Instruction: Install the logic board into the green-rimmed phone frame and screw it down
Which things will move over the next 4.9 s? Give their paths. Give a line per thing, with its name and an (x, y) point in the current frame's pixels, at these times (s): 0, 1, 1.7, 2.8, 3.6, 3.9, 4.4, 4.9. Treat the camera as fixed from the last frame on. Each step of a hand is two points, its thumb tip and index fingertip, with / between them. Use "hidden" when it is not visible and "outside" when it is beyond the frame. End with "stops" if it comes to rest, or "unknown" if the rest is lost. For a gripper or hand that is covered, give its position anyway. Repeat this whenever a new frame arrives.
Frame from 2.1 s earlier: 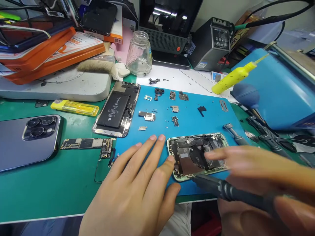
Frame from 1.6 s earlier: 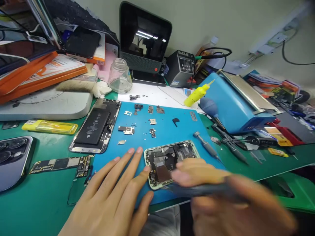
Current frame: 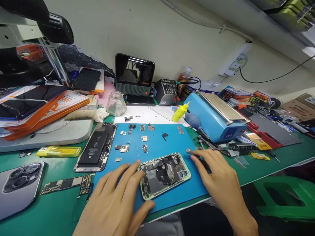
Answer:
green-rimmed phone frame: (164, 176) (166, 179) (165, 179) (158, 180) stops
silver precision screwdriver: (196, 155) (212, 150) (196, 136) (206, 141) (219, 144) (219, 143) (211, 141) (189, 146)
left hand: (146, 196)/(140, 174) (146, 199)/(141, 170) (142, 198)/(140, 170) (175, 159)/(172, 160) (176, 143)/(174, 133) (178, 137)/(176, 127) (119, 165)/(123, 164) (122, 181)/(129, 175)
right hand: (193, 156)/(191, 154) (204, 146)/(208, 133) (195, 133)/(196, 127) (204, 137)/(207, 130) (217, 140)/(219, 134) (217, 139)/(220, 133) (205, 137)/(218, 124) unknown

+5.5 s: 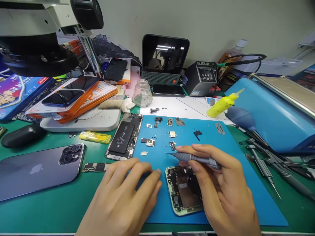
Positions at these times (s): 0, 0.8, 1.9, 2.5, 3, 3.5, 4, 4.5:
silver precision screwdriver: (196, 159) (211, 169) (229, 181) (218, 189) (210, 184) (201, 189) (221, 195) (220, 198)
left hand: (151, 181)/(159, 172) (164, 164)/(164, 166) (151, 183)/(161, 173) (162, 192)/(178, 188) (131, 165)/(137, 159) (135, 177)/(141, 171) (166, 197)/(176, 200) (166, 205)/(179, 205)
right hand: (192, 162)/(192, 145) (209, 169)/(209, 151) (218, 180)/(230, 161) (216, 182)/(229, 162) (204, 180)/(215, 161) (197, 188)/(207, 168) (210, 194)/(229, 165) (211, 194)/(224, 162)

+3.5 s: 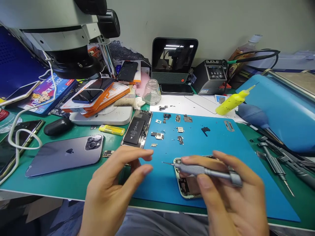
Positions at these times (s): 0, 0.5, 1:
silver precision screwdriver: (206, 172) (224, 178) (223, 179)
left hand: (148, 161)/(154, 155) (174, 179)/(184, 179) (174, 185)/(186, 182)
right hand: (203, 172)/(212, 154) (214, 177)/(233, 154) (214, 175)/(229, 151)

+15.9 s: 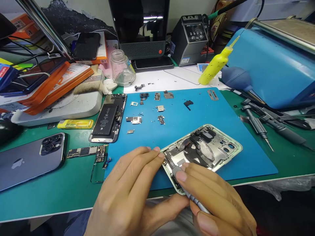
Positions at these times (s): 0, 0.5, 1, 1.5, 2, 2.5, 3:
green-rimmed phone frame: (202, 155) (200, 155) (199, 157) (187, 164) (190, 161) stops
silver precision screwdriver: hidden hidden hidden (196, 147) (207, 154) stops
left hand: (174, 185)/(163, 159) (179, 188)/(164, 158) (175, 185)/(163, 157) (179, 194)/(164, 156) (155, 168)/(161, 155) (152, 166)/(161, 154) (154, 166)/(163, 155)

